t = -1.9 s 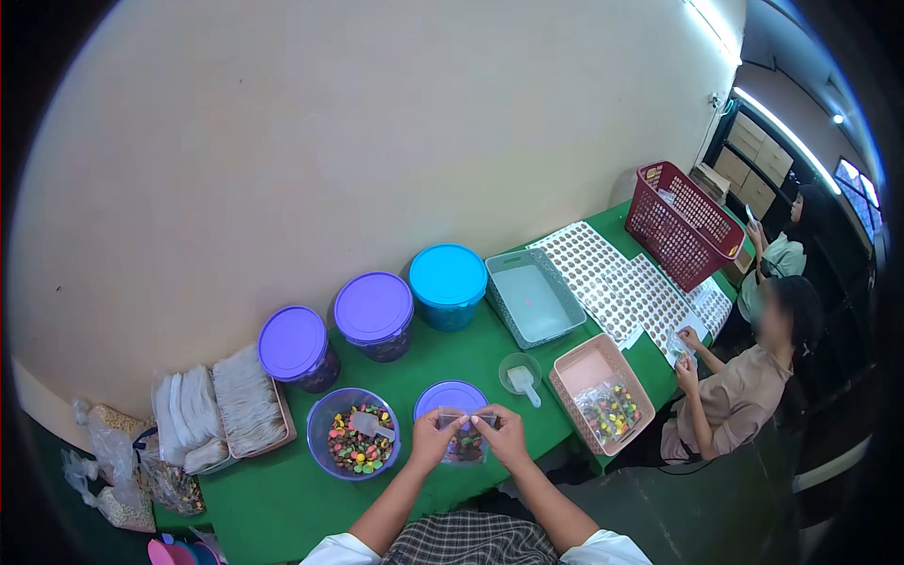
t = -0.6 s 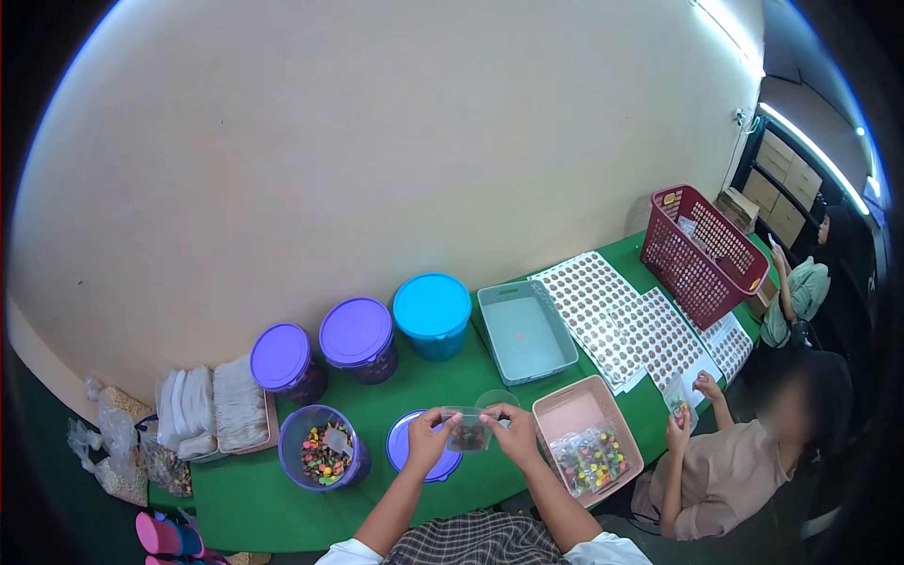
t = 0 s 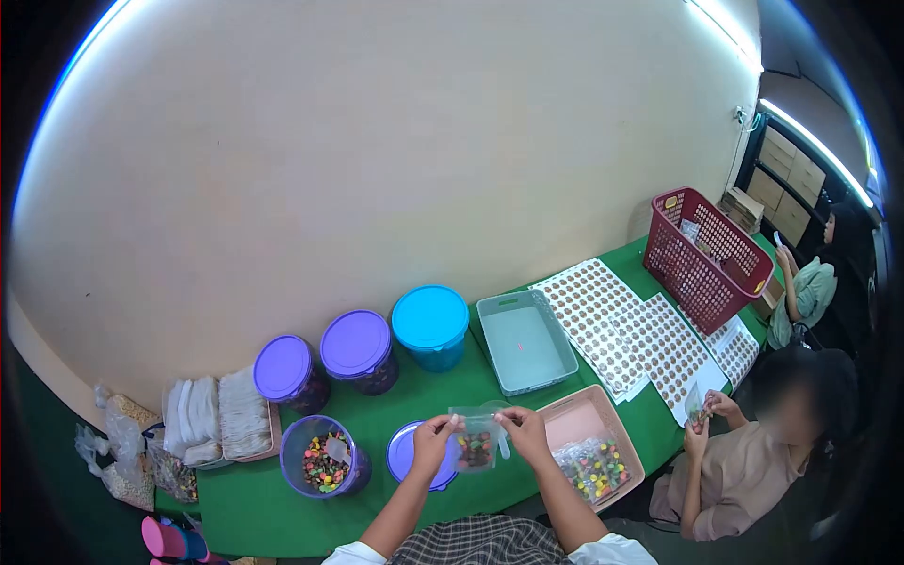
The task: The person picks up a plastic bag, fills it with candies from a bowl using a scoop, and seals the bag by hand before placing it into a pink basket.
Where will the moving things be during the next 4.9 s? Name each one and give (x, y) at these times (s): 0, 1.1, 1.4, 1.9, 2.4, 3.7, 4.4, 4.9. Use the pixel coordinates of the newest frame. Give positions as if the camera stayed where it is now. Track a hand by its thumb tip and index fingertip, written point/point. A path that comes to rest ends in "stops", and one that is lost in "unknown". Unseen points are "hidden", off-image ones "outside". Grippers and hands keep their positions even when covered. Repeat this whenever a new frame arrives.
clear plastic zip bag: (475, 441) (498, 452) (512, 452) (587, 467) (577, 462) (572, 473) stops
clear plastic zip bag: hidden hidden hidden hidden hidden (222, 432) (246, 462) (244, 487)
left hand: (456, 420)/(461, 420) (486, 424)/(486, 426) (488, 427)/(496, 431) (470, 447)/(478, 450) (408, 461)/(411, 453) (210, 447)/(209, 441) (229, 481)/(217, 470) (249, 497)/(233, 468)
right hand: (495, 420)/(497, 419) (510, 424)/(509, 425) (516, 454)/(512, 448) (607, 475)/(607, 464) (581, 481)/(585, 471) (298, 481)/(301, 466) (258, 457)/(262, 458) (250, 482)/(259, 482)

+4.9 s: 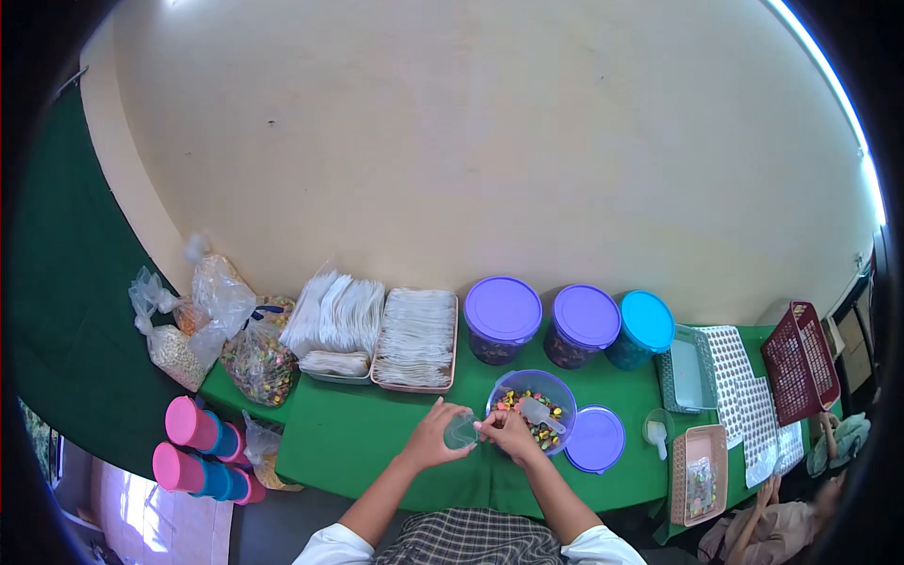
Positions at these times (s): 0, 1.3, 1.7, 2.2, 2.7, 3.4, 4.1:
clear plastic zip bag: (462, 432) (467, 455) (468, 455) (480, 457) (481, 458) (483, 457) (515, 415)
translucent candy scoop: (538, 412) (536, 411) (528, 408) (547, 403) (544, 416) (535, 428) (557, 400)
left hand: (470, 446)/(467, 407) (483, 454)/(481, 429) (485, 455)/(478, 425) (495, 455)/(488, 427) (497, 456)/(490, 428) (504, 456)/(488, 426) (533, 431)/(524, 393)
right hand: (474, 427)/(478, 429) (551, 423)/(551, 413) (540, 418)/(539, 412) (552, 410)/(551, 408) (559, 415)/(556, 412) (549, 429)/(549, 422) (587, 397)/(583, 390)

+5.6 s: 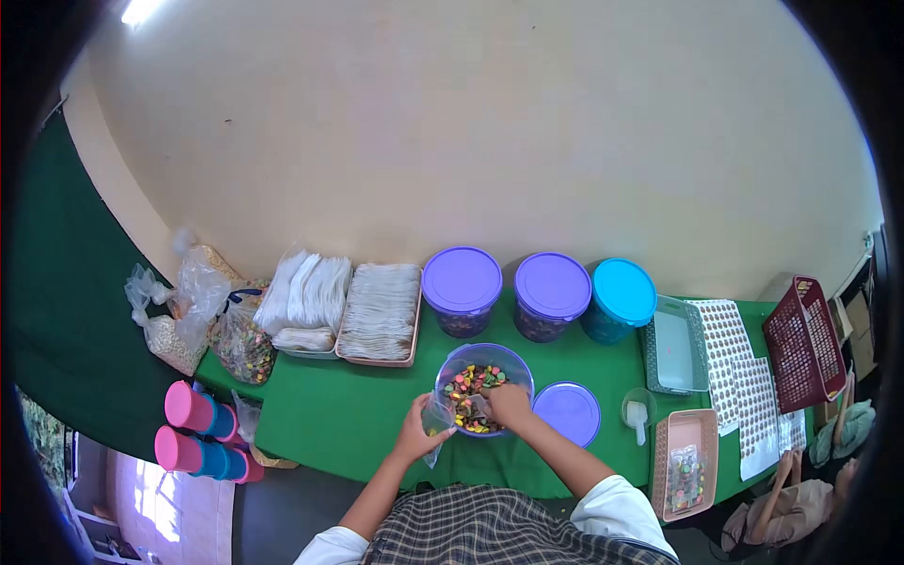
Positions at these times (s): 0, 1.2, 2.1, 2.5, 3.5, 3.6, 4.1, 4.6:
clear plastic zip bag: (436, 429) (457, 397) (429, 415) (435, 423) (456, 402) (455, 403) (451, 397) (464, 401)
translucent candy scoop: (482, 404) (502, 379) (484, 400) (474, 414) (486, 390) stops
left hand: (453, 432)/(427, 395) (472, 417)/(454, 373) (448, 419)/(415, 385) (452, 426)/(423, 392) (469, 420)/(446, 379) (469, 419)/(445, 378) (459, 387)/(421, 371) (468, 429)/(466, 411)
right hand: (488, 404)/(485, 397) (525, 382)/(526, 371) (491, 401)/(486, 394) (487, 413)/(486, 405) (508, 399)/(507, 387) (509, 397)/(509, 387) (450, 435)/(458, 403) (466, 437)/(478, 404)

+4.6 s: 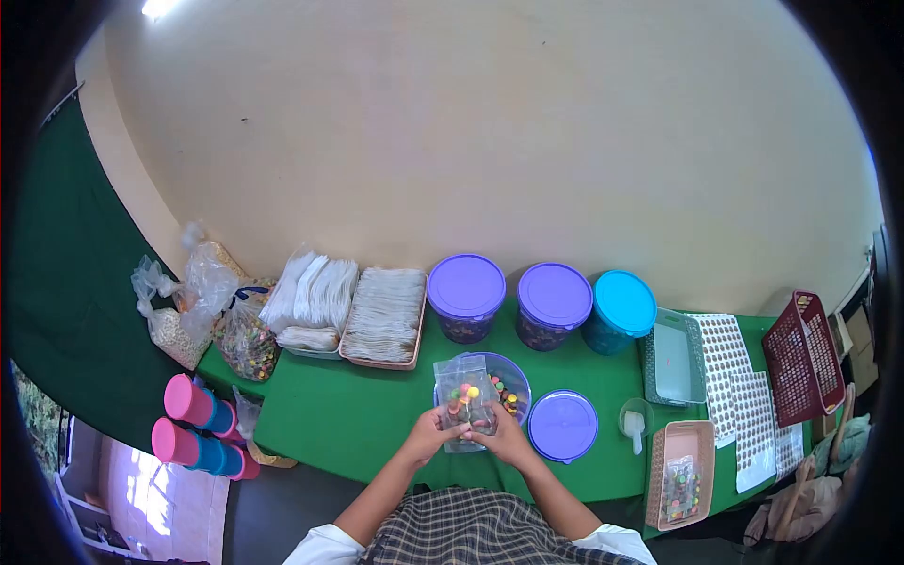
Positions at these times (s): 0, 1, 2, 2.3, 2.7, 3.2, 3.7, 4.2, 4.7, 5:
clear plastic zip bag: (465, 403) (475, 421) (471, 437) (470, 440) (468, 439) (474, 432) (470, 435) (453, 420) (475, 415) (553, 419)
left hand: (468, 430)/(466, 412) (470, 431)/(468, 424) (465, 413)/(466, 410) (467, 413)/(468, 410) (465, 413)/(467, 410) (454, 402)/(463, 403) (462, 401)/(467, 400) (431, 385)/(443, 391) (450, 384)/(447, 374) (512, 414)/(513, 404)
right hand: (466, 437)/(478, 406) (479, 418)/(481, 407) (476, 415)/(476, 412) (476, 414)/(477, 411) (473, 415)/(474, 412) (494, 405)/(493, 404) (473, 408)/(477, 407) (463, 399)/(462, 394) (480, 440)/(497, 419) (551, 443)/(569, 433)

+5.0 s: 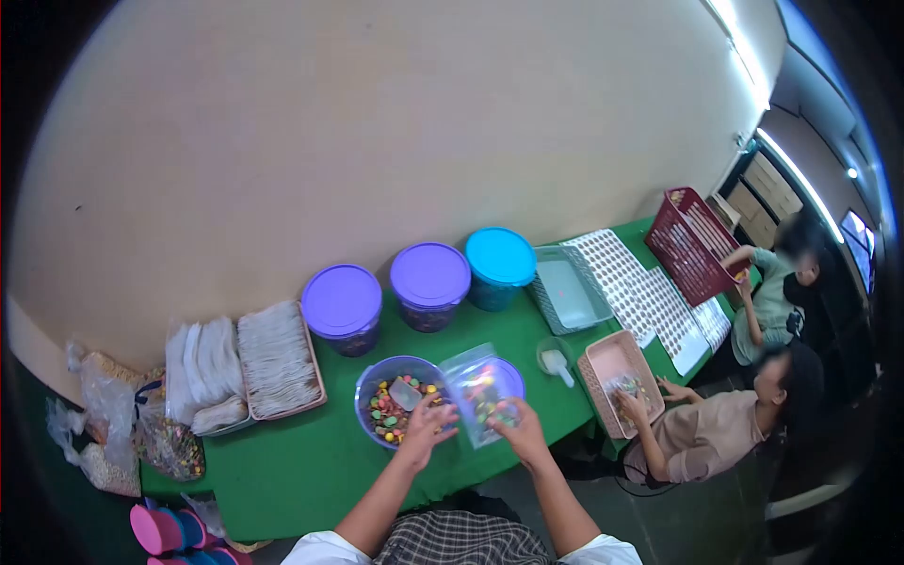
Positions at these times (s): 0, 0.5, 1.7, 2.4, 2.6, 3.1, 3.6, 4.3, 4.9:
clear plastic zip bag: (480, 395) (557, 412) (627, 402) stops
clear plastic zip bag: hidden hidden hidden hidden hidden hidden hidden (278, 395) (344, 460)
left hand: (443, 411)/(437, 400) (566, 424)/(563, 413) (520, 410)/(519, 404) (290, 419)/(286, 409) (284, 411)/(284, 409) (291, 415)/(287, 411) (293, 411)/(287, 407) (268, 400)/(266, 398) (319, 466)/(301, 450)
right hand: (492, 420)/(502, 403) (575, 420)/(571, 411) (619, 393)/(617, 386) (493, 415)/(488, 407) (493, 426)/(489, 418) (490, 431)/(487, 426) (498, 448)/(496, 446) (499, 446)/(497, 444) (373, 444)/(376, 442)

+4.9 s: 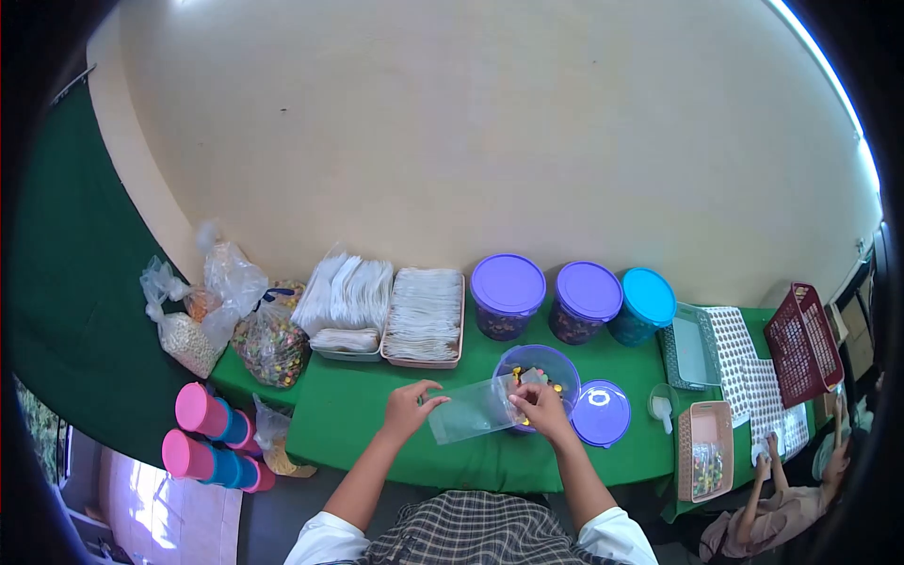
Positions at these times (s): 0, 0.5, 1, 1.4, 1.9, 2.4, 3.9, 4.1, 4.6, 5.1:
clear plastic zip bag: (473, 410) (476, 426) (477, 427) (499, 424) (475, 439) (473, 428) hidden (483, 422) (478, 419) (493, 385)
translucent candy scoop: (534, 380) (534, 380) (534, 380) (534, 380) (534, 380) (535, 382) (535, 393) (530, 396) (524, 397) (543, 388)
left hand: (448, 405)/(436, 387) (484, 443)/(484, 401) (487, 427)/(502, 399) (465, 442)/(482, 432) (487, 441)/(492, 419) (490, 434)/(481, 400) unknown
right hand: (509, 403)/(509, 403) (484, 420)/(491, 427) (496, 432)/(497, 422) (527, 419)/(531, 417) (530, 398)/(533, 392) (538, 402)/(543, 397) (547, 400)/(540, 386) (542, 399)/(535, 384) (535, 404)/(536, 392) (563, 399)/(562, 389)

